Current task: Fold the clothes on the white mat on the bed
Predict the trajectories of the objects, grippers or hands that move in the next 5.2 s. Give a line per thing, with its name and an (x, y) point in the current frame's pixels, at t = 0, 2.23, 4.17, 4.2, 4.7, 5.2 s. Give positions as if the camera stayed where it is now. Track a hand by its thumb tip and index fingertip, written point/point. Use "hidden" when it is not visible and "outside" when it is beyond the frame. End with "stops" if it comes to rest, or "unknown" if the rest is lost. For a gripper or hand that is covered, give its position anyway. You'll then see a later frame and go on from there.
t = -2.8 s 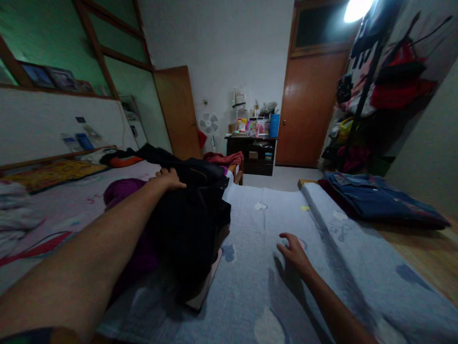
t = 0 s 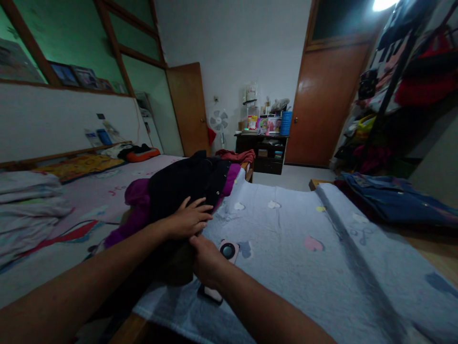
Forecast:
black buttoned garment: (188, 186) (187, 200) stops
blue floral denim jacket: (397, 199) hidden (293, 232) (293, 234) (293, 245) (289, 244)
left hand: (204, 223)/(213, 220) (289, 248)/(288, 238) (243, 225)/(236, 214) (244, 227)/(236, 214) (283, 299)/(297, 284) (274, 292)/(285, 273)

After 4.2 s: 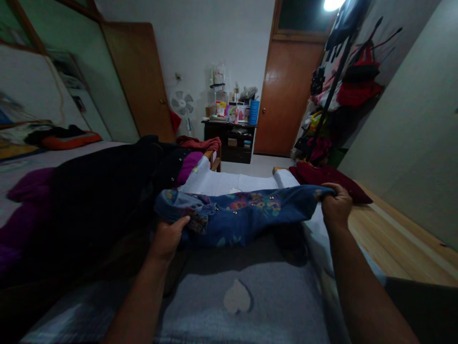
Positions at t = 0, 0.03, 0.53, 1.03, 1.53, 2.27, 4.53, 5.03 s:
blue floral denim jacket: (243, 215) (243, 217) (245, 226) (243, 226) (239, 219) (247, 230) (250, 244) (231, 225)
left hand: (192, 214)/(186, 203) (193, 216)/(186, 204) (227, 277)/(242, 261) (222, 273)/(234, 253) (201, 256)/(212, 244) (218, 219)/(219, 226) (249, 193)/(248, 196) unknown
right hand: (319, 196)/(316, 188) (319, 196)/(316, 188) (253, 205)/(249, 200) (245, 194)/(241, 192) (283, 205)/(282, 203) (284, 216)/(281, 219) (250, 211)/(244, 196) (256, 253)/(240, 237)

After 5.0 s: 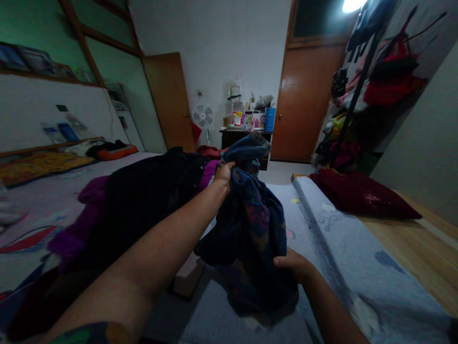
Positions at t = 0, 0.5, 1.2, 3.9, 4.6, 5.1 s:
blue floral denim jacket: (249, 234) (201, 186) (181, 187) (157, 187) (146, 190) (155, 206)
right hand: (276, 266)/(258, 248) (236, 222)/(227, 217) (201, 230)/(196, 219) (216, 184)/(215, 185) unknown

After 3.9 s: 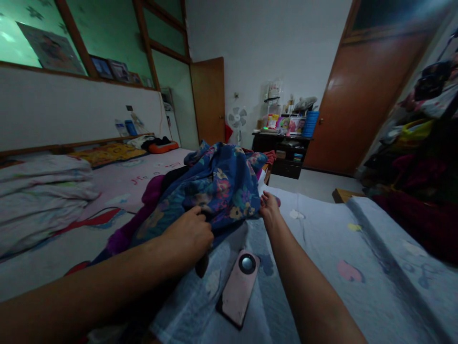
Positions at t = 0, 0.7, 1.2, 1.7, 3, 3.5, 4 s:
blue floral denim jacket: (211, 191) (206, 195) (207, 210) (205, 212) hidden (223, 191) (215, 192)
left hand: (206, 259)/(202, 255) (195, 280)/(209, 260) (228, 181)/(221, 161) unknown

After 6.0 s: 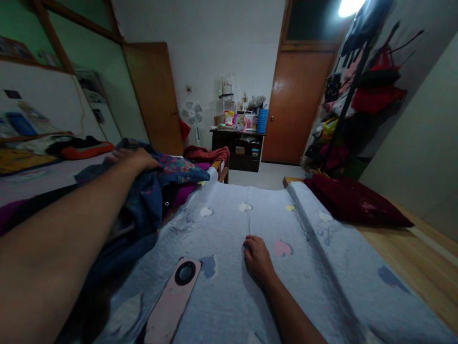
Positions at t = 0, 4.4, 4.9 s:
folded maroon garment: (354, 202) (254, 229) (248, 242)
white mat with heart pattern: (276, 253) (276, 253) (286, 335)
right hand: (249, 251)/(242, 246) (271, 285)/(266, 245) (298, 259)/(292, 260)

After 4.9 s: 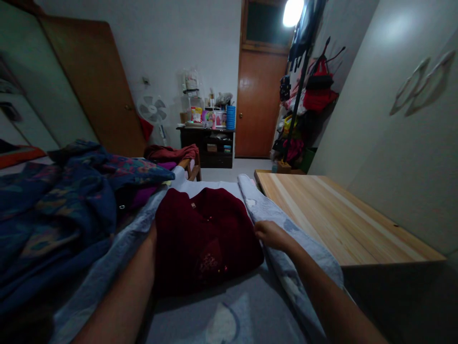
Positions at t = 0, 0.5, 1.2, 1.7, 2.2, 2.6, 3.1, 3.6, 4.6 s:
folded maroon garment: (211, 228) (207, 241) (202, 240) stops
white mat with heart pattern: (247, 296) (255, 283) (258, 277) (269, 251) (269, 246) (269, 246) (269, 244) (246, 296) (246, 296)
right hand: (257, 235)/(253, 237) (278, 210)/(279, 209) (285, 214)/(288, 207) (287, 196)/(292, 195) (268, 200)/(264, 199) (269, 194)/(264, 192) (284, 193)/(287, 186) (280, 198)/(282, 197) (264, 234)/(265, 223)

